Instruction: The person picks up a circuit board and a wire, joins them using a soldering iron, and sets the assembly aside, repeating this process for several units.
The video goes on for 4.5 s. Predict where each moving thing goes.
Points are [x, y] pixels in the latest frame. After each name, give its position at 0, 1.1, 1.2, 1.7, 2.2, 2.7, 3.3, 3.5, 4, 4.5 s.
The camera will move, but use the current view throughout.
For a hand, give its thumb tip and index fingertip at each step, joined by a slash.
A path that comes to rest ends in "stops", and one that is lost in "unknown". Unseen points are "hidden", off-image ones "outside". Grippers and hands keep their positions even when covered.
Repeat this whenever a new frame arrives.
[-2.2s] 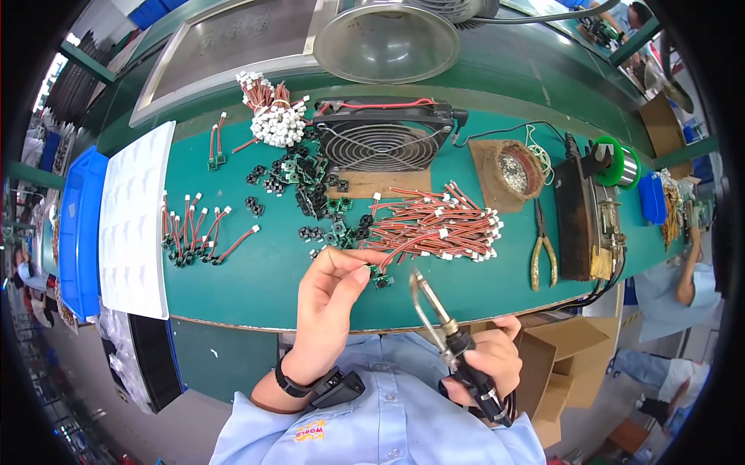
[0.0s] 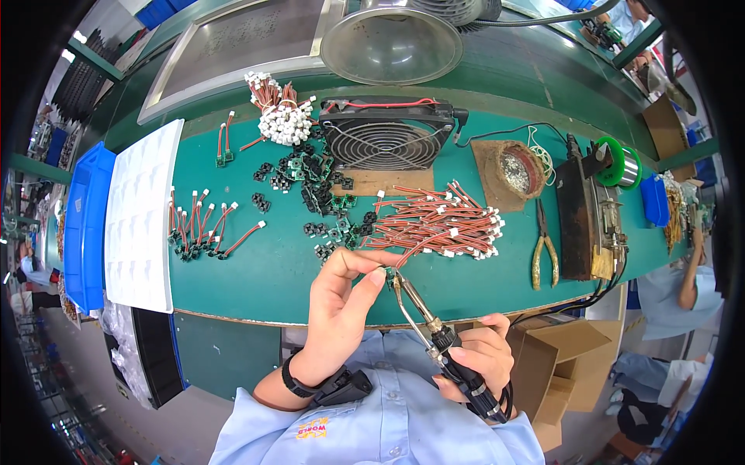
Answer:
black soldering iron: [445, 342] [466, 348] [476, 341] [515, 341] [468, 367] [508, 314] [542, 255] [537, 233] [494, 223] [546, 226]
small green circuit board: [389, 276] [389, 281] [388, 283] [391, 317] [393, 322] [393, 321] [392, 329] [379, 327] [376, 315] [378, 302]
red wire with white connector: [421, 243] [420, 247] [422, 249] [430, 305] [430, 310] [429, 309] [436, 323] [424, 323] [410, 299] [410, 278]
left hand: [380, 273]/[379, 272] [373, 276]/[372, 275] [371, 277]/[371, 276] [385, 306]/[379, 304] [388, 310]/[381, 308] [390, 308]/[383, 310] [388, 315]/[384, 313] [375, 313]/[373, 313] [370, 305]/[368, 306] [368, 295]/[372, 294]
right hand: [429, 376]/[452, 347] [448, 379]/[473, 348] [454, 376]/[479, 345] [493, 378]/[526, 341] [463, 407]/[476, 375] unknown

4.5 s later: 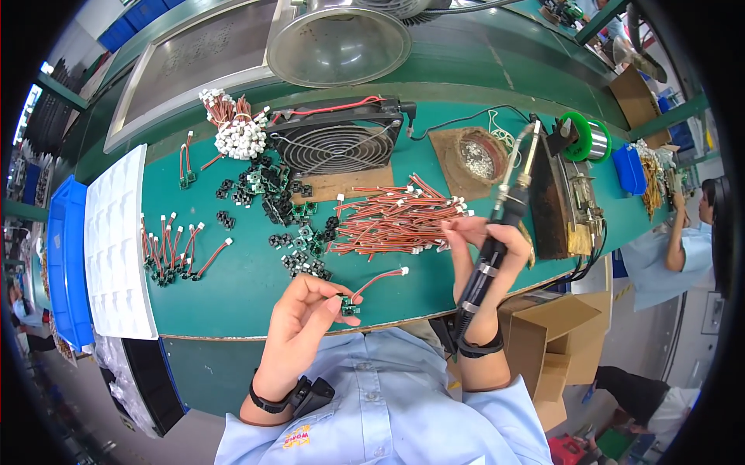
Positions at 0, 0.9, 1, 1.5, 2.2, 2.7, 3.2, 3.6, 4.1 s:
black soldering iron: [512, 209] [433, 244] [425, 248] [415, 252] [415, 252] [413, 251] [412, 251] [415, 247] [503, 240]
small green circuit board: [348, 306] [372, 305] [370, 307] [366, 313] [366, 315] [366, 315] [367, 317] [370, 314] [347, 273]
red wire with white connector: [377, 278] [399, 291] [395, 294] [386, 301] [383, 304] [381, 305] [382, 308] [389, 307] [393, 261]
red wire with white connector: [458, 223] [410, 322] [405, 325] [403, 333] [408, 333] [407, 333] [408, 332] [411, 325] [358, 250]
left hand: [337, 300]/[342, 298] [361, 301]/[375, 285] [356, 302]/[376, 291] [347, 307]/[371, 299] [358, 306]/[374, 299] [352, 310]/[370, 299] [355, 314]/[369, 301] [360, 314]/[367, 307] [346, 281]/[345, 275]
right hand: [443, 233]/[481, 223] [398, 322]/[432, 285] [393, 325]/[425, 286] [380, 334]/[412, 297] [382, 336]/[415, 298] [382, 336]/[415, 297] [384, 338]/[415, 294] [390, 336]/[409, 287] [420, 308]/[471, 258]

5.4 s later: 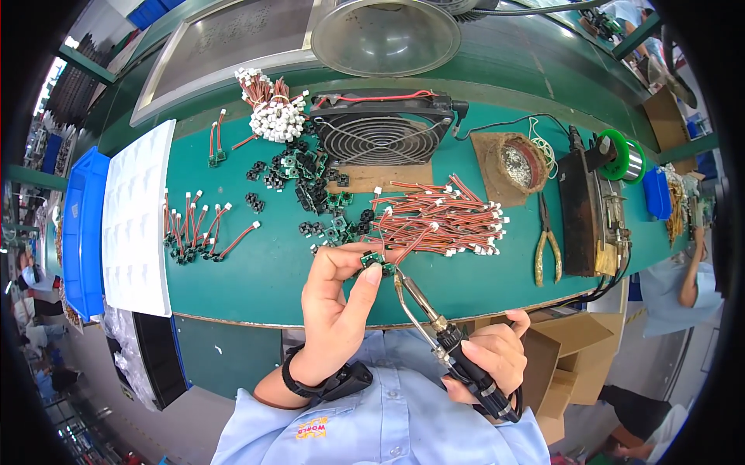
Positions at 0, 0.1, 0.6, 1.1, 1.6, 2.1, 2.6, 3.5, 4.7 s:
black soldering iron: [449, 337] [450, 337] [452, 339] [449, 345] [489, 355] [521, 288] [507, 220] [514, 226] [464, 260]
small green circuit board: [376, 263] [377, 263] [378, 266] [376, 267] [371, 268] [359, 297] [264, 284] [303, 300] [213, 255]
red wire with white connector: [413, 244] [414, 244] [418, 247] [417, 244] [422, 256] [428, 299] [314, 272] [371, 299] [243, 237]
red wire with white connector: [382, 234] [382, 234] [384, 236] [380, 234] [387, 239] [394, 264] [287, 256] [340, 265] [231, 238]
left hand: [375, 272]/[364, 265] [376, 273]/[365, 266] [375, 275]/[364, 268] [375, 277]/[363, 268] [362, 270]/[359, 268] [346, 299]/[350, 289] [250, 288]/[259, 276] [294, 298]/[301, 288] [357, 302]/[362, 285]
right hand: [439, 372]/[460, 345] [439, 374]/[461, 345] [440, 380]/[463, 345] [436, 380]/[457, 352] [462, 394]/[496, 355] [499, 317]/[531, 294] [482, 249]/[488, 233] [486, 249]/[495, 235] [438, 293]/[448, 282]

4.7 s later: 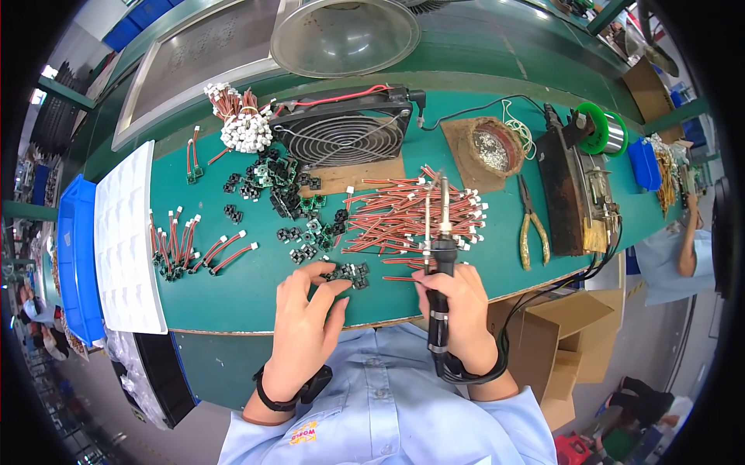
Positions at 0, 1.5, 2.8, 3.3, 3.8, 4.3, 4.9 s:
black soldering iron: [443, 252] [444, 281] [422, 255] [455, 252] [441, 249] [419, 260] [417, 261]
small green circuit board: [329, 276] [397, 319] hidden [319, 282] [375, 318] [373, 330] [374, 331]
red wire with white connector: [405, 279] [416, 318] hidden hidden [402, 322] stops
left hand: [341, 304]/[343, 286] [391, 323]/[388, 313] [321, 271]/[311, 255] [306, 288]/[308, 268] [369, 311]/[382, 299] [360, 323]/[377, 309] [362, 325]/[379, 312]
right hand: [422, 287]/[428, 276] [414, 324]/[426, 314] [408, 303]/[407, 289] [416, 294]/[450, 280] [402, 323]/[440, 286] [381, 335]/[421, 304] [384, 336]/[421, 304]

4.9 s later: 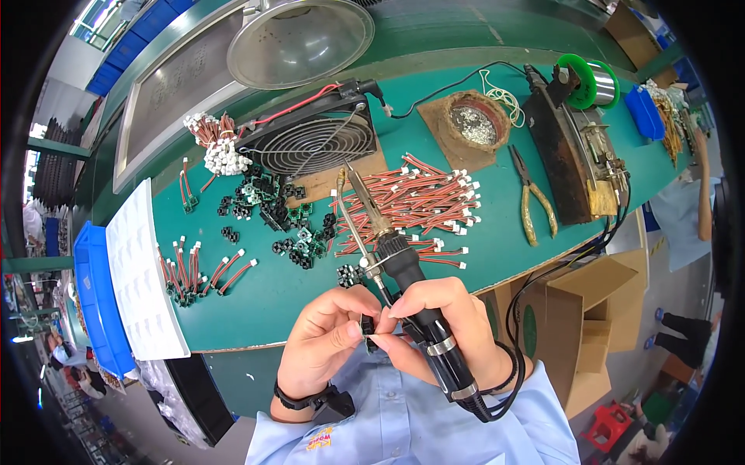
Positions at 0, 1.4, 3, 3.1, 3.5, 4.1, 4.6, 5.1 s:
black soldering iron: [398, 257] [429, 242] [433, 327] [433, 327] [434, 327] [435, 324] [438, 322] [438, 329]
small green circuit board: [368, 332] [382, 328] [352, 276] stops
red wire with white connector: [393, 325] [413, 316] [372, 241] stops
left hand: [354, 327]/[372, 312] [371, 334]/[375, 320] [342, 278]/[343, 279] stops
right hand: [377, 337]/[403, 303] [393, 335]/[416, 295] [432, 369]/[440, 332] [433, 369]/[441, 332] [434, 369]/[441, 330] [435, 364]/[441, 327] [440, 373]/[446, 325] [440, 372]/[446, 329]

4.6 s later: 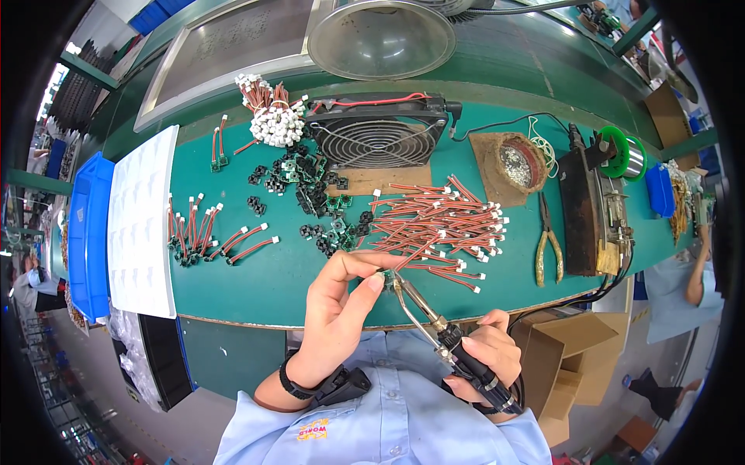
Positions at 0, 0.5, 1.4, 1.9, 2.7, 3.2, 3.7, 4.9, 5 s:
black soldering iron: [451, 336] [448, 343] [542, 240] [469, 247] [560, 265] [477, 254] [455, 254] [446, 259] [444, 258]
small green circuit board: [386, 278] [385, 279] [375, 299] [334, 291] [374, 312] [399, 301] [393, 313] stops
red wire with white connector: [416, 248] [415, 247] [424, 281] [375, 265] [422, 292] [431, 284] [419, 302] [411, 313] [411, 313]
red wire with white connector: hidden hidden hidden [424, 267] [513, 292] [444, 316] [426, 330] [430, 337] [430, 337]
right hand: [441, 383]/[460, 340] [440, 383]/[459, 344] [523, 261]/[544, 236] [450, 283]/[453, 268] [499, 290]/[545, 286] [429, 315]/[467, 291] [414, 327]/[449, 293] [407, 335]/[444, 304] [407, 337]/[441, 302]

